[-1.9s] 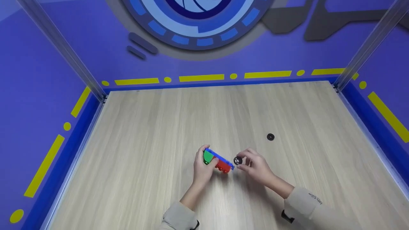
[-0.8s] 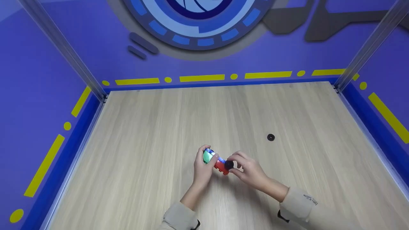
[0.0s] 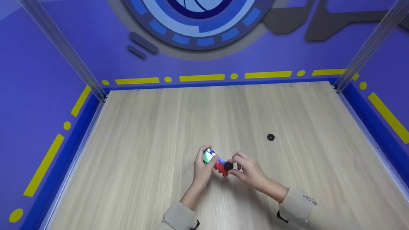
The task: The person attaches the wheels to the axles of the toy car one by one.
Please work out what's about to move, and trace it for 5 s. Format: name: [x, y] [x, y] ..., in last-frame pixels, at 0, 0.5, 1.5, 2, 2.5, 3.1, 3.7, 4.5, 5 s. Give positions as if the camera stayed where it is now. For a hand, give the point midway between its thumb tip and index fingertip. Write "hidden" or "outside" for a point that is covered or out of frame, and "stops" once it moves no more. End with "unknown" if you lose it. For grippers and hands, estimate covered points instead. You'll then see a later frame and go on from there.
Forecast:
right hand: [230, 170] [230, 171] [227, 172] [227, 172] [227, 171] [228, 171] [228, 173] [229, 175] [241, 158]

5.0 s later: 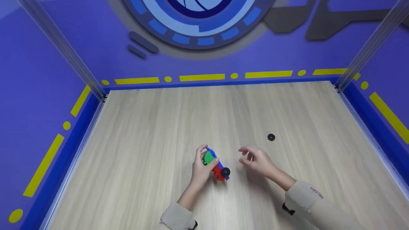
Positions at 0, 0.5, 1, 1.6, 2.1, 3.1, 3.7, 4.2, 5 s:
red, green and blue toy car: [216, 164] [216, 164] [216, 164] [216, 165] [216, 165] [217, 166] [219, 167] [220, 168] [224, 169]
black toy wheel: [226, 172] [226, 171] [226, 171] [226, 172] [226, 172] [228, 173] [228, 176] [230, 177] [234, 178]
black toy wheel: [271, 137] [271, 137] [271, 137] [271, 139] [268, 143] [263, 143] [255, 146] [245, 150] [235, 153]
left hand: [214, 153] [214, 153] [215, 153] [215, 153] [215, 153] [217, 153] [220, 153] [222, 155] [226, 156]
right hand: [242, 158] [260, 138] [270, 137] [270, 140] [269, 143] [265, 146] [255, 149] [246, 153] [236, 157]

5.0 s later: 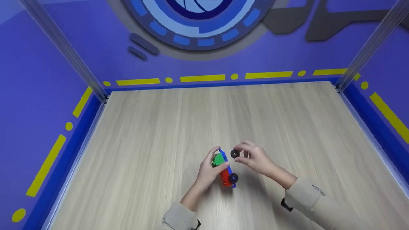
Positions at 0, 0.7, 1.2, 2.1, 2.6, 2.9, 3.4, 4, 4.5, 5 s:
black toy wheel: [235, 153] [229, 156] [229, 159] [230, 160] stops
left hand: [226, 156] [228, 158] [229, 159] [230, 161] [231, 161] [230, 160] [231, 160] [234, 164] stops
right hand: [236, 157] [231, 159] [230, 162] [232, 165] stops

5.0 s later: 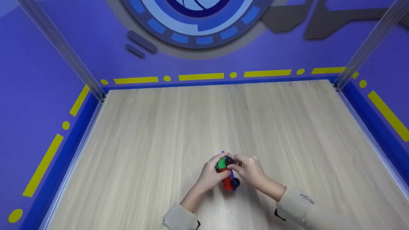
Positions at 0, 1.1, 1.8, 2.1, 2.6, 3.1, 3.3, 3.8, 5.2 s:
red, green and blue toy car: [226, 173] [225, 172] [224, 171] [225, 171] [222, 164] [222, 163] [223, 163] [227, 152] [233, 139]
black toy wheel: [235, 183] [233, 182] [235, 181] [236, 180] [234, 169] [234, 165] [235, 166] [237, 148] hidden
black toy wheel: [229, 161] [227, 160] [227, 159] [228, 158] [222, 151] [220, 149] [220, 150] [220, 142] hidden
left hand: [233, 164] [228, 161] [226, 160] [226, 160] [219, 155] [218, 153] [219, 154] [220, 149] [227, 140]
right hand: [231, 166] [228, 165] [228, 162] [229, 161] [230, 166] [229, 173] [230, 172] [239, 159] [244, 141]

